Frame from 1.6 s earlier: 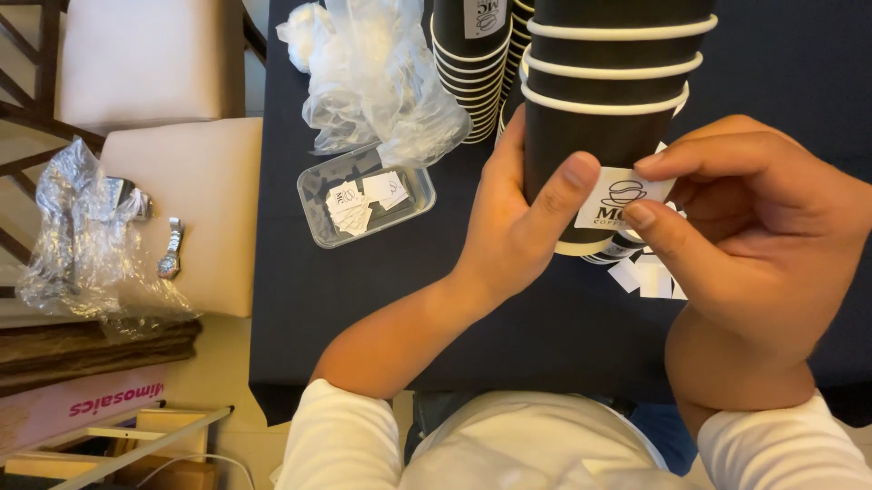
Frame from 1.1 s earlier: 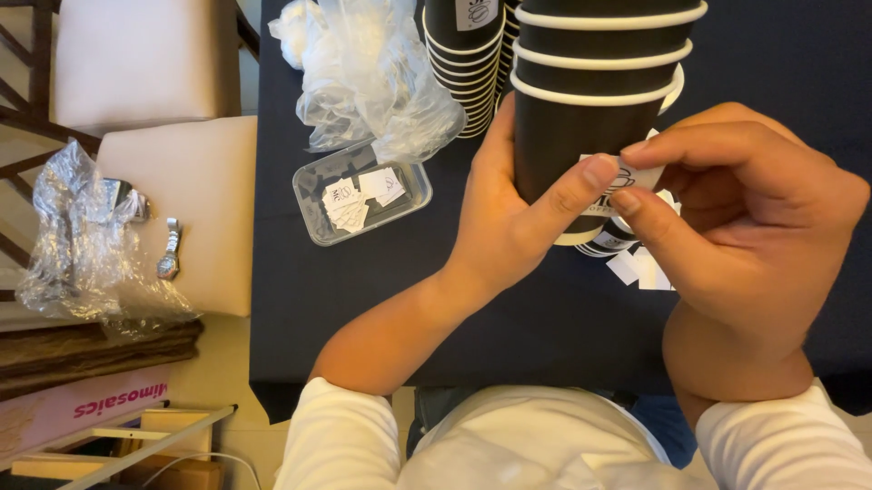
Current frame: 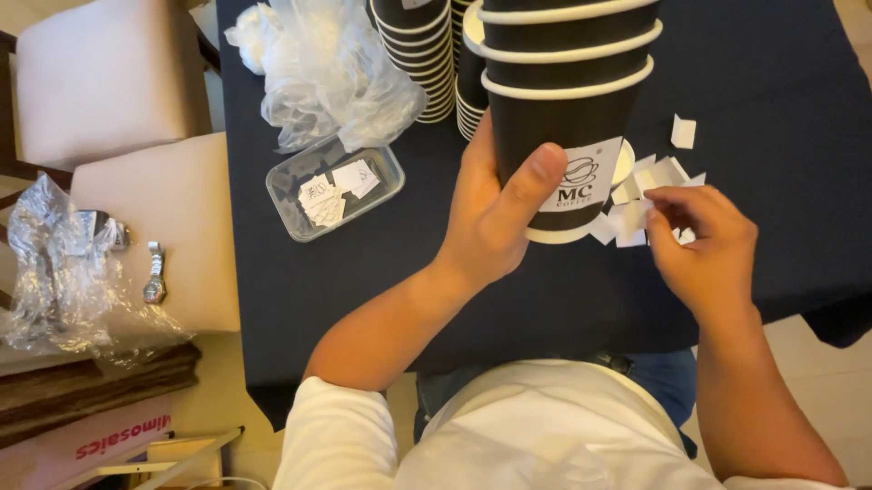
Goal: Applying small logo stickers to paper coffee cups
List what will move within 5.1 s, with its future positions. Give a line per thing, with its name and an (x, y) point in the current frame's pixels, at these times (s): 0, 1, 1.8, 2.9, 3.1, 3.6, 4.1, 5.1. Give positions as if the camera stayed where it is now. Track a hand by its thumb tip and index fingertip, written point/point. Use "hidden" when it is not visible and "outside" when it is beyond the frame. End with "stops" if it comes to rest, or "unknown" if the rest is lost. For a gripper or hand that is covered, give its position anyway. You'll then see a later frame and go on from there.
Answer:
stack of black paper cups: (564, 84) (550, 129) (535, 151) (505, 197) stops
black paper cup: (559, 157) (588, 229) (622, 232) (600, 164) (592, 157) stops
white MC logo sticker: (579, 177) (598, 237) (635, 249) (601, 192) (587, 189) stops
left hand: (553, 150)/(565, 87) (596, 204)/(577, 129) (610, 218)/(568, 163) (465, 262)/(456, 175) (364, 177)/(370, 155) (346, 174)/(352, 159) (357, 175)/(349, 155) (337, 173)/(342, 156)
right hand: (655, 211)/(647, 196) (621, 249)/(580, 142) (685, 234)/(618, 190) (582, 205)/(626, 113) (583, 208)/(656, 104) (590, 194)/(693, 134) (565, 204)/(635, 118) (579, 194)/(668, 124)

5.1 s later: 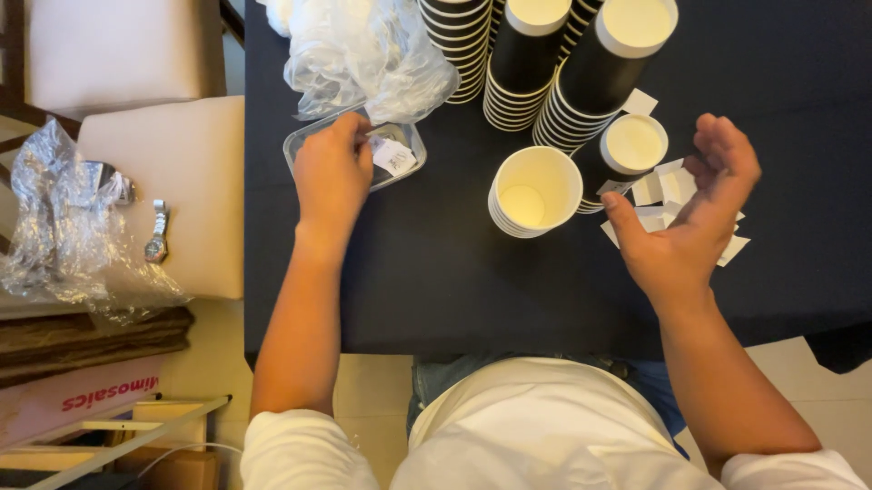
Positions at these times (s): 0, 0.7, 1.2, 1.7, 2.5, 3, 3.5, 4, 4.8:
white MC logo sticker: hidden (549, 208) (590, 221) (626, 215) (621, 229) (615, 222) (614, 224) (614, 227) (602, 232)
left hand: (359, 147)/(366, 131) (527, 212)/(528, 186) (591, 236)/(583, 188) (609, 254)/(616, 245) (601, 276)/(611, 264) (597, 267)/(604, 254) (598, 270)/(604, 257) (600, 275)/(604, 262) (592, 276)/(594, 267)
right hand: (612, 192)/(717, 128) (566, 228)/(586, 234) (610, 220)/(670, 192) (623, 244)/(698, 234) (625, 265)/(742, 238) (618, 255)/(737, 229) (620, 256)/(733, 231) (624, 258)/(736, 231) (618, 266)/(716, 225)

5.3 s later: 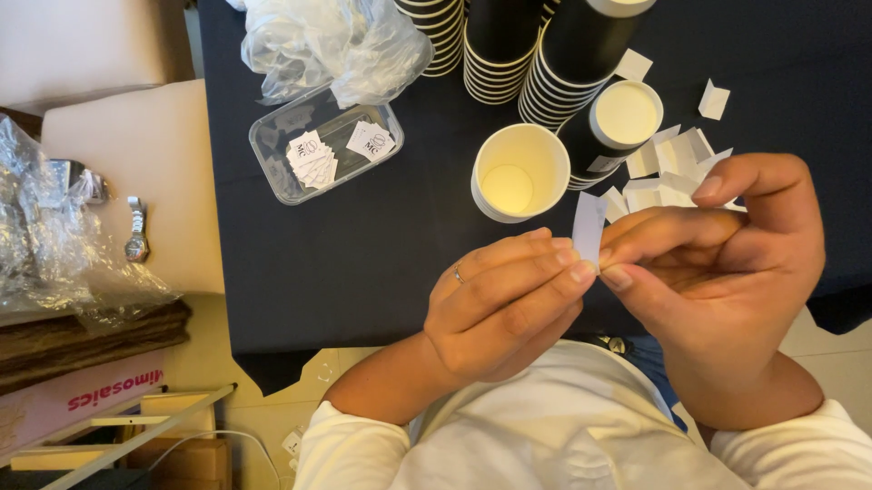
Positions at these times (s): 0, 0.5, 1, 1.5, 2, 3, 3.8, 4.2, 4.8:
clear plastic sticker container: (327, 143) (327, 143) (325, 141) (366, 199) stops
white MC logo sticker: (589, 226) (586, 228) (568, 211) (571, 203) (601, 231) (580, 241) (572, 212) (576, 214) (567, 218)
left hand: (580, 278)/(580, 273) (580, 279)/(581, 274) (411, 176)/(385, 132) (470, 260)/(429, 222) (596, 264)/(588, 239) (556, 238)/(557, 238) (562, 224)/(541, 180) (561, 227)/(554, 190) (557, 229)/(547, 198)
right hand: (609, 264)/(712, 210) (603, 264)/(722, 223) (604, 229)/(681, 183) (601, 221)/(679, 175) (603, 257)/(697, 213) (631, 231)/(685, 199) (578, 229)/(653, 160) (580, 232)/(652, 153) (567, 242)/(630, 151)

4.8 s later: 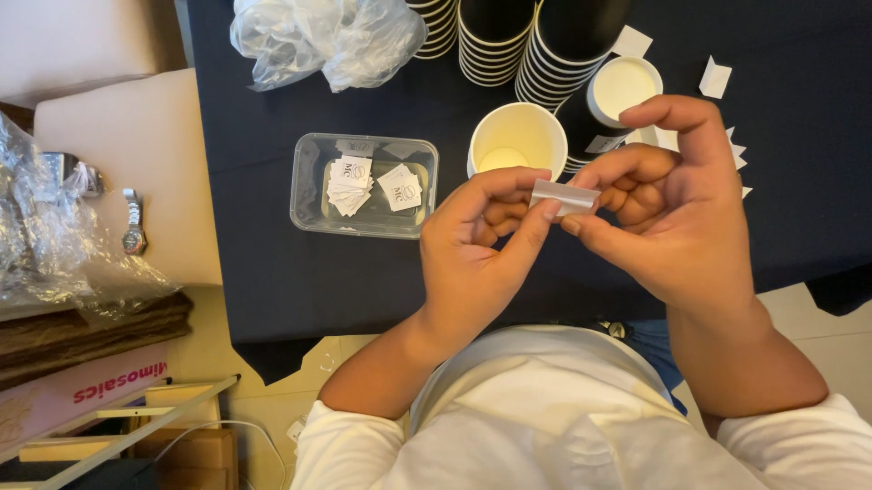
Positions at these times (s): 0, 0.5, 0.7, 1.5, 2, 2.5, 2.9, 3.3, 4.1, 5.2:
stack of black paper cups: (518, 142) (518, 142) (518, 142) (504, 144) (519, 134) (536, 117) (537, 115) (522, 114) (560, 129) (336, 121)
black paper cup: hidden hidden hidden (500, 194) (529, 199) (536, 178) (531, 176) (521, 170) (551, 198) (562, 227)
white MC logo sticker: (564, 197) (558, 195) (551, 206) (602, 184) (578, 206) (572, 196) (557, 185) (540, 176) (560, 203) (555, 256)
left hand: (554, 208)/(543, 177) (543, 206)/(516, 192) (530, 204)/(501, 204) (543, 189)/(486, 140) (528, 188)/(527, 119) (538, 171)/(519, 123) (527, 170)/(530, 114) (521, 163)/(516, 121) (534, 185)/(545, 131) (296, 143)/(325, 79)
right hand: (564, 222)/(628, 127) (564, 203)/(636, 142) (568, 225)/(611, 154) (608, 180)/(603, 175) (574, 210)/(576, 204) (571, 195)/(584, 179) (560, 183)/(580, 167) (549, 178)/(565, 155) (643, 188)/(642, 166) (561, 278)/(612, 217)

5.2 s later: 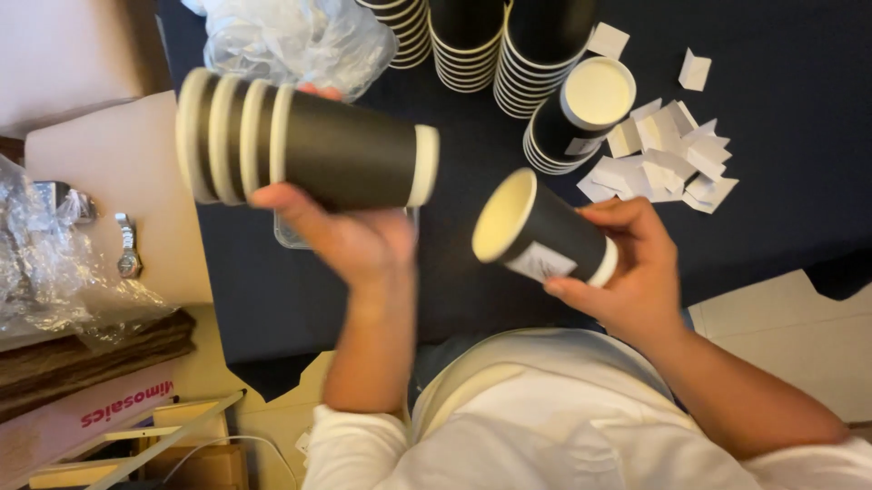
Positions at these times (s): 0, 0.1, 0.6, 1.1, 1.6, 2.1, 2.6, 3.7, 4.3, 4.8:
stack of black paper cups: (300, 147) (338, 147) (498, 202) (499, 194) (499, 194) (497, 188) (489, 176) stops
black paper cup: (545, 234) (587, 226) (597, 99) (595, 106) stops
white MC logo sticker: (541, 263) (573, 253) (578, 204) (585, 147) stops
white MC logo sticker: hidden hidden hidden hidden (386, 201) (367, 183) (513, 236) (553, 238) stops
left hand: (259, 172)/(288, 104) (349, 192)/(323, 127) (520, 245)/(480, 164) (387, 208)/(382, 178) (375, 208)/(374, 181) (376, 193)/(367, 179) (509, 252)/(500, 244) (549, 286)/(558, 271) (548, 289)/(555, 275) (546, 291)/(554, 280)
right hand: (547, 285)/(595, 221) (593, 276)/(621, 201) (570, 126)/(604, 64) (574, 252)/(609, 214) (535, 243)/(576, 223) (483, 232)/(542, 136) (536, 272)/(549, 255) (571, 271)/(577, 261) (568, 275)/(575, 265) (570, 278)/(577, 268)

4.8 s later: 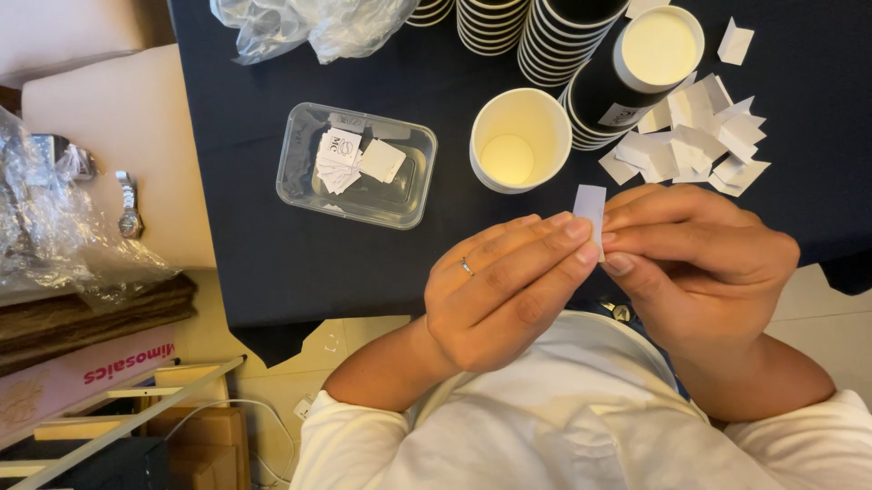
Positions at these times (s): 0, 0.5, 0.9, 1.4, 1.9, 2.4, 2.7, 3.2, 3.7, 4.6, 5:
white MC logo sticker: (589, 215) (589, 218) (581, 209) (582, 222) (562, 221) (576, 214) (583, 205) (583, 200) (575, 243) (576, 194) (554, 196)
left hand: (580, 264)/(590, 253) (579, 270)/(593, 258) (575, 264)/(592, 251) (571, 242)/(572, 238) (548, 208)/(551, 212) (536, 205)/(534, 209) (543, 208)/(532, 212) (557, 210)/(551, 202) (552, 228)/(556, 224) (525, 155)/(523, 126) (525, 143)/(537, 136)
right hand: (600, 254)/(609, 243) (602, 254)/(610, 247) (598, 241)/(606, 239) (592, 237)/(593, 243) (615, 216)/(593, 219) (614, 210)/(633, 158) (573, 223)/(647, 146) (573, 223)/(632, 140) (654, 224)/(563, 184) (586, 189)/(584, 181) (558, 192)/(571, 180)

